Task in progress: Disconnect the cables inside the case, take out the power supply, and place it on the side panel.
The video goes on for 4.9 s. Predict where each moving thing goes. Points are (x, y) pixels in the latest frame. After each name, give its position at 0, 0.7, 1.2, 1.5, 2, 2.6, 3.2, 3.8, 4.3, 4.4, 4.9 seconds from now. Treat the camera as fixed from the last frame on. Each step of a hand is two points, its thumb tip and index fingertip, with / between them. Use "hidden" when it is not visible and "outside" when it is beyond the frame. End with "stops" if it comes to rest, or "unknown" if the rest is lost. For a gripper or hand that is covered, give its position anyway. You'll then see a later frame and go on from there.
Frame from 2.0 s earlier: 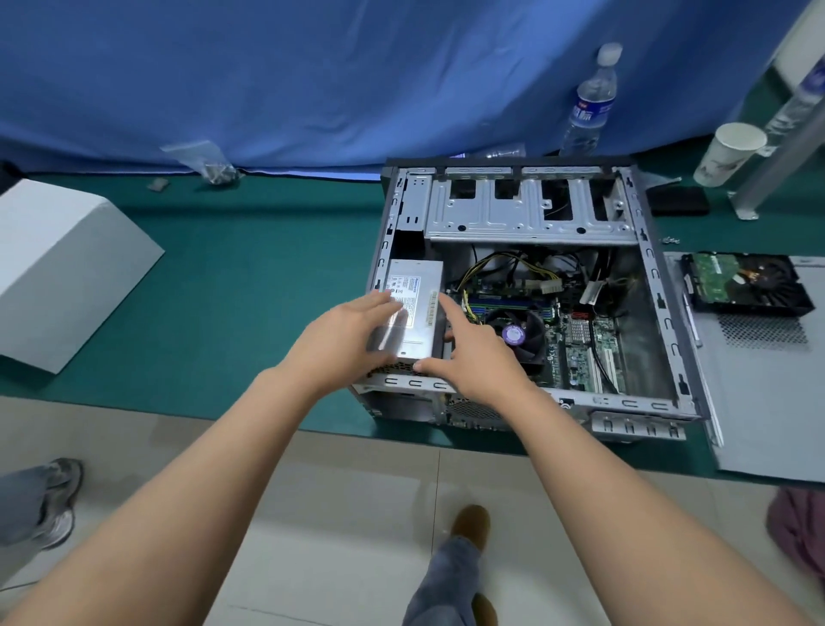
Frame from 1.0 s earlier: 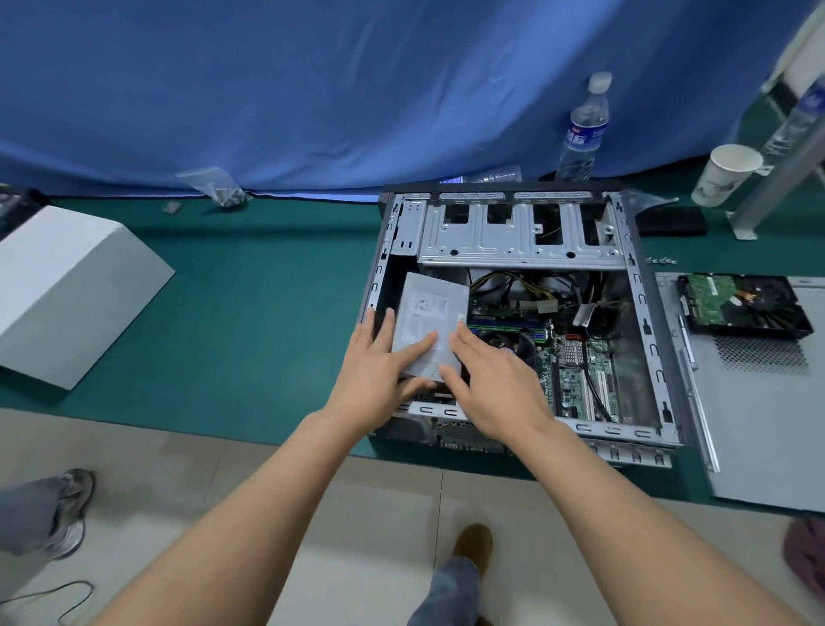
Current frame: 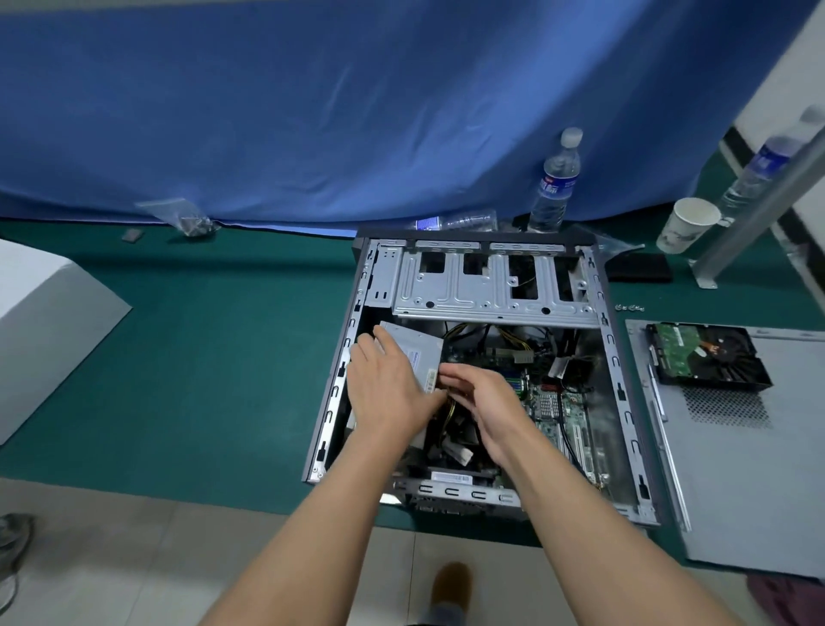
grey metal power supply unit: (406, 374) (401, 343) (385, 337) (392, 335) (393, 322) (567, 307) (744, 351) (721, 367) (717, 369) (717, 370) (722, 356)
left hand: (449, 382)/(375, 320) (437, 306)/(393, 283) (400, 287)/(391, 218) (389, 282)/(389, 214) (389, 269)/(381, 193) (732, 270)/(701, 163) outside outside outside outside outside
right hand: (449, 368)/(432, 365) (466, 336)/(462, 305) (495, 335)/(483, 306) (495, 330)/(505, 331) (530, 287)/(554, 288) (793, 196)/(761, 192) outside outside outside outside outside

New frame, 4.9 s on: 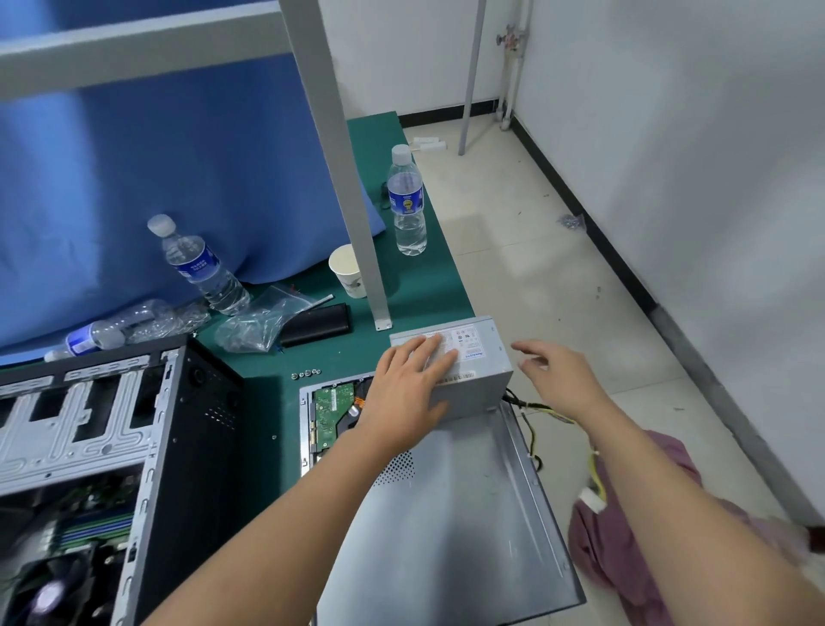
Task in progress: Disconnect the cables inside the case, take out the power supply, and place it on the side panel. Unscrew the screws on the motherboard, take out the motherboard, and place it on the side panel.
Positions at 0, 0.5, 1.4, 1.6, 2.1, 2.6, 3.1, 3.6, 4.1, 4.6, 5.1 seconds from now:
grey metal power supply unit: (458, 370) (468, 360) (519, 352) stops
bundled black power cable: hidden hidden (88, 491) (88, 491) (143, 467) (140, 467) (142, 465) (141, 465) (136, 466) stops
left hand: (445, 394)/(453, 345) (398, 423)/(404, 374) (54, 586)/(73, 517) (81, 577)/(91, 498) (76, 580)/(98, 497) (77, 578)/(100, 494) (80, 574)/(100, 494) (80, 574)/(102, 495) (85, 573)/(103, 494) stops
right hand: (524, 360)/(511, 344) (463, 385)/(460, 346) (55, 554)/(59, 541) (76, 528)/(86, 510) (120, 483)/(129, 475) (119, 474)/(122, 473) (120, 473)/(122, 475) (118, 473)/(119, 473) (117, 473)/(117, 471) (115, 473)/(109, 472) (114, 474)/(121, 472)

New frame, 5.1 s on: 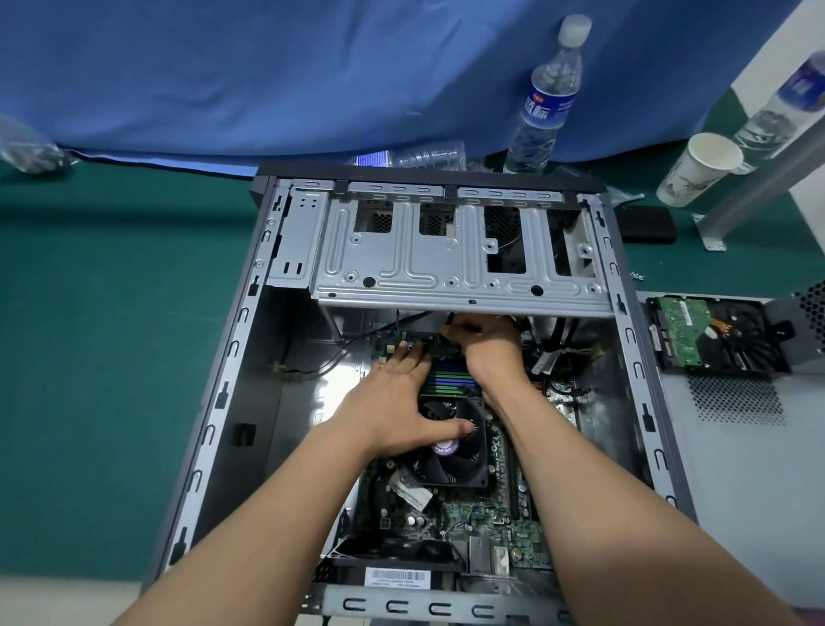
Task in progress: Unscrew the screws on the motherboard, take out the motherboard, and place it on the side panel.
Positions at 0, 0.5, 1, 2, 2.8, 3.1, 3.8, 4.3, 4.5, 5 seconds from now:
bundled black power cable: (485, 323) (485, 323) (486, 325) (486, 325) (460, 348) (423, 335) (429, 351) (426, 350) (421, 335) (493, 286)
left hand: (470, 423)/(431, 345) (470, 424)/(431, 345) (470, 424)/(431, 344) (472, 422)/(431, 341) (441, 348)/(431, 340) (433, 343)/(440, 362) (426, 344)/(422, 355) (414, 374)/(413, 381) (415, 368)/(422, 373) (450, 282)/(490, 304)
right hand: (443, 327)/(447, 327) (447, 326)/(448, 323) (446, 328)/(449, 325) (449, 326)/(449, 324) (468, 358)/(459, 360) (429, 381)/(418, 373) (444, 426)/(422, 423) (456, 334)/(439, 356) (454, 315)/(445, 361) (535, 288)/(523, 296)

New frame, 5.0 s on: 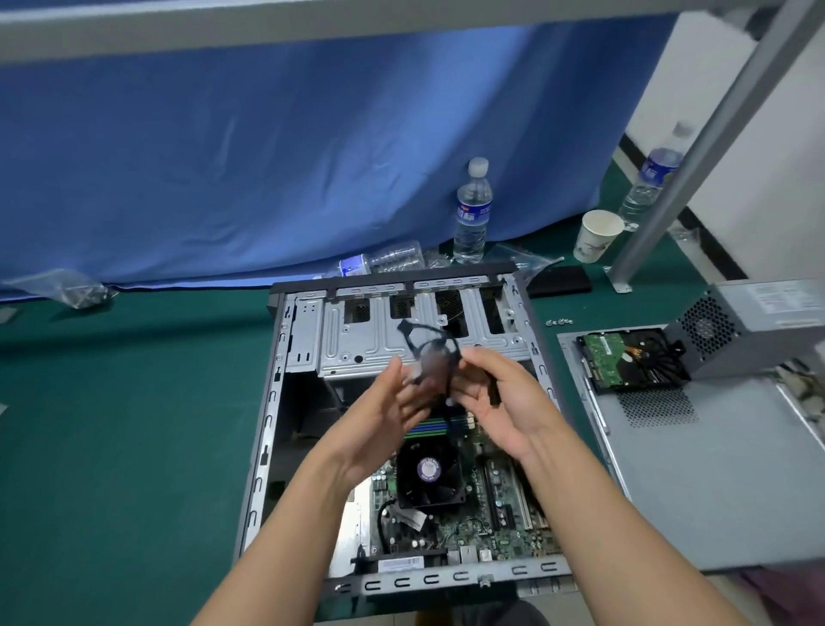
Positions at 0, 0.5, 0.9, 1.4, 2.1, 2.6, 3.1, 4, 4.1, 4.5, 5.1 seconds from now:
bundled black power cable: (432, 354) (531, 307) (635, 327) (645, 346) (650, 353) stops
left hand: (405, 355)/(438, 363) (499, 313)/(538, 355) (614, 319)/(614, 324) (601, 340)/(605, 337) (610, 353)/(591, 339) (610, 372)/(602, 346) (610, 346)/(620, 354) (472, 452)/(453, 409) (470, 453)/(453, 410) (471, 453)/(454, 416) (469, 454)/(451, 423)
right hand: (458, 351)/(453, 356) (541, 303)/(559, 310) (658, 338)/(672, 340) (661, 356)/(653, 342) (673, 361)/(666, 376) (677, 383)/(678, 373) (658, 351)/(654, 353) (494, 417)/(502, 388) (490, 418)/(498, 390) (493, 426)/(496, 398) (483, 394)/(489, 403)

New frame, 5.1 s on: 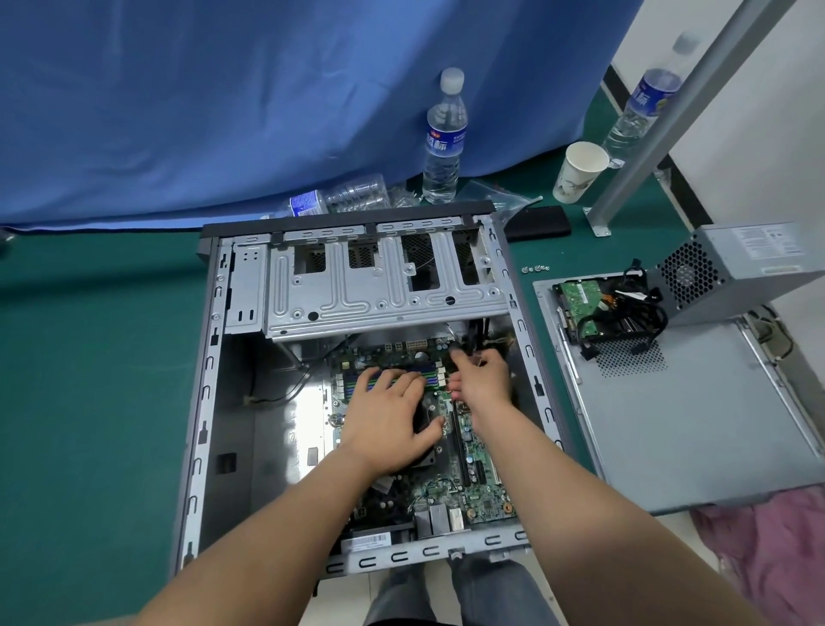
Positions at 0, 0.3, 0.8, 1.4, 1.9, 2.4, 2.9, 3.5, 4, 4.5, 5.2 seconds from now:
black SATA cable with white tag: (472, 358) (475, 362) (472, 362) (474, 362) (474, 361) (571, 300) (607, 305) (594, 311) (590, 305) (604, 308) (604, 308)
left hand: (441, 414)/(423, 380) (441, 414)/(423, 379) (441, 413)/(420, 381) (440, 414)/(419, 390) (442, 415)/(420, 390) (440, 401)/(418, 385) (449, 390)/(421, 385) (444, 389)/(416, 398) (444, 389)/(418, 397) (446, 388)/(418, 392) (450, 388)/(421, 385)
right hand: (457, 349)/(463, 358) (472, 363)/(480, 366) (472, 370)/(461, 379) (469, 368)/(458, 378) (459, 374)/(454, 378) (537, 305)/(539, 335) (605, 313)/(608, 300) (593, 317)/(601, 309) (597, 318)/(585, 300) (577, 343)/(574, 345) (576, 365)/(578, 367)

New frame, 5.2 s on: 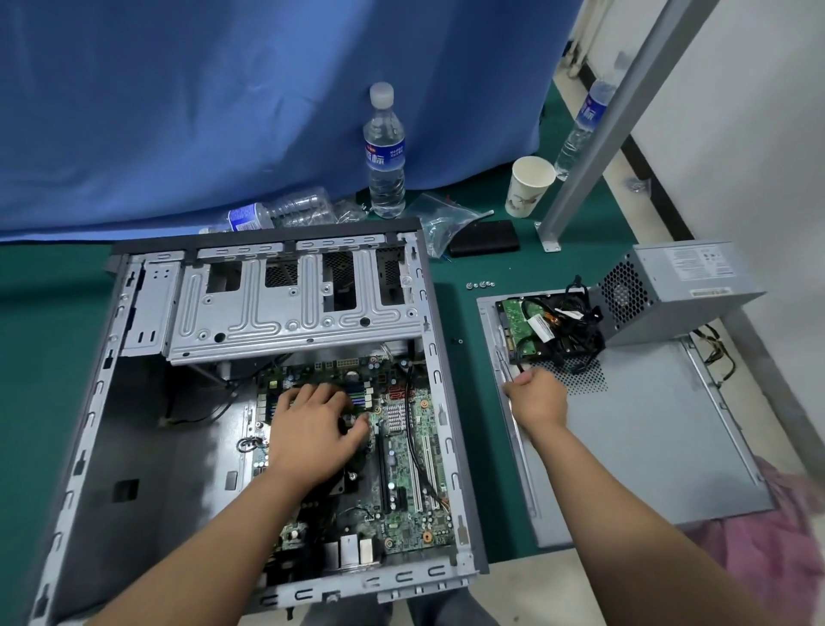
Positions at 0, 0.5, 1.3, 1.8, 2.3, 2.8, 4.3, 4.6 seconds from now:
slim silver screwdriver: (511, 378) (493, 337) (282, 376) (280, 365) (282, 363) (277, 362) (272, 362) (279, 361)
left hand: (365, 413)/(348, 407) (310, 421)/(308, 402) (188, 450)/(190, 435) (188, 446)/(201, 426) (188, 445)/(199, 427) (188, 446)/(197, 427) (189, 442)/(189, 430) (191, 442)/(187, 429)
right hand: (511, 386)/(512, 388) (520, 303)/(502, 329) (269, 370)/(262, 386) (268, 359)/(268, 368) (269, 358)/(277, 368) (271, 365)/(273, 371) (256, 358)/(262, 370) (263, 354)/(268, 364)

